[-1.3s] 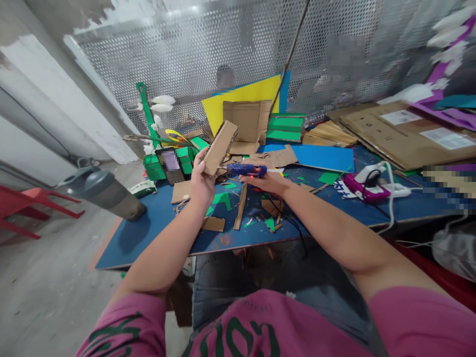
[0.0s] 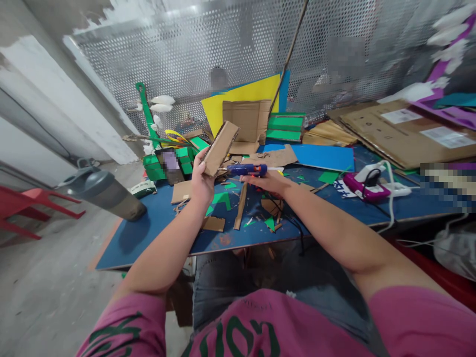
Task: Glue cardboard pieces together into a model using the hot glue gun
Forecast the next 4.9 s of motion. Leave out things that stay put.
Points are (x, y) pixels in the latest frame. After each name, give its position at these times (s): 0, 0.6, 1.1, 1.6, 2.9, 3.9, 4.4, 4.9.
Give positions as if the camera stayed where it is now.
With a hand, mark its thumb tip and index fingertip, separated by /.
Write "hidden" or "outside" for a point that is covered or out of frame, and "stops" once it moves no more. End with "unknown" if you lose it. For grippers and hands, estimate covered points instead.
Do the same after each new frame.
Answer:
blue hot glue gun: (249, 171) (256, 161) (260, 156) (262, 157) (259, 158) stops
right hand: (241, 179)/(242, 179) (247, 167)/(246, 172) (252, 161)/(251, 167) (253, 161)/(254, 169) (250, 163)/(248, 168) (247, 169)/(246, 169) stops

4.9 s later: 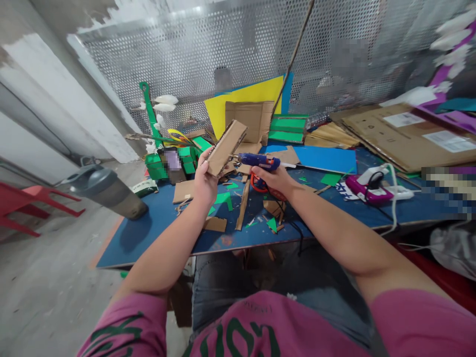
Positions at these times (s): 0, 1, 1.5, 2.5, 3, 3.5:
blue hot glue gun: (260, 162) (257, 163) (259, 160) (267, 152) (268, 150) (269, 148)
right hand: (250, 169)/(249, 169) (249, 170)/(247, 170) (250, 167)/(249, 166) (258, 156)/(257, 165) (260, 150)/(258, 160) (263, 148)/(261, 159)

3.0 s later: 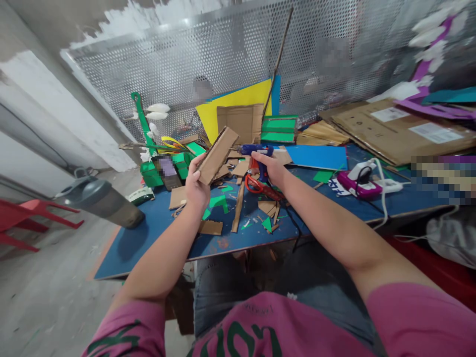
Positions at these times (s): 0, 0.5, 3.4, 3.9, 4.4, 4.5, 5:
blue hot glue gun: (258, 152) (259, 150) (272, 152) (262, 162) stops
right hand: (251, 153)/(250, 162) (253, 150)/(253, 161) (254, 158)/(261, 159) (244, 170)/(255, 173) (244, 170)/(254, 173) (243, 169)/(255, 172) (246, 169)/(254, 168)

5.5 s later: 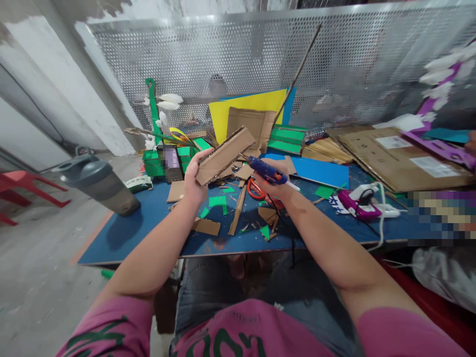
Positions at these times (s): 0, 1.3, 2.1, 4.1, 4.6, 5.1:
blue hot glue gun: (268, 171) (273, 165) (271, 167) hidden (269, 160) (262, 165)
left hand: (193, 161)/(212, 152) (193, 160)/(210, 150) (193, 160)/(211, 151) (206, 161)/(218, 151) (199, 155)/(217, 157) (198, 154)/(215, 158)

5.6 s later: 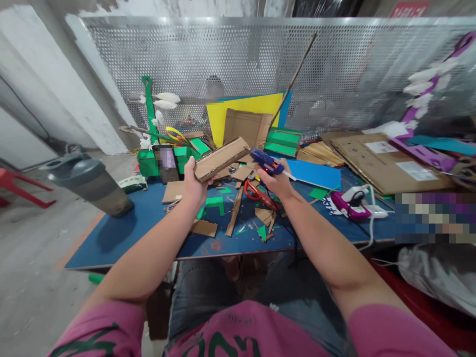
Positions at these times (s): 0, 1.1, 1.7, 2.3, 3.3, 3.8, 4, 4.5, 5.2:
long brown cardboard box piece: (222, 160) (236, 173) (238, 171) (238, 165) (238, 162) (237, 161) (236, 161) (231, 160) (232, 163)
blue hot glue gun: (267, 162) (278, 154) (279, 153) (283, 151) hidden hidden (284, 151) (276, 159) (248, 181)
left hand: (190, 154)/(208, 159) (203, 166)/(224, 164) (210, 169)/(228, 163) (212, 175)/(219, 152) (231, 183)/(223, 159) (229, 179)/(222, 160) (230, 178)/(221, 159) (223, 175)/(220, 156) (223, 178)/(226, 160)
right hand: (256, 165)/(260, 173) (266, 156)/(265, 158) (268, 154)/(266, 154) (271, 158)/(269, 154) unknown

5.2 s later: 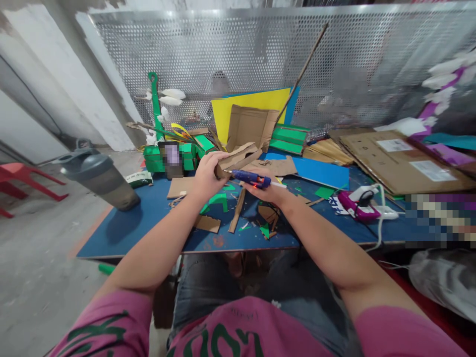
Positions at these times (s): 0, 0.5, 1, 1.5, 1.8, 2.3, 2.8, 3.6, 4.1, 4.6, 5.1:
long brown cardboard box piece: (237, 160) (236, 159) (236, 160) (236, 161) (235, 163) (228, 166) stops

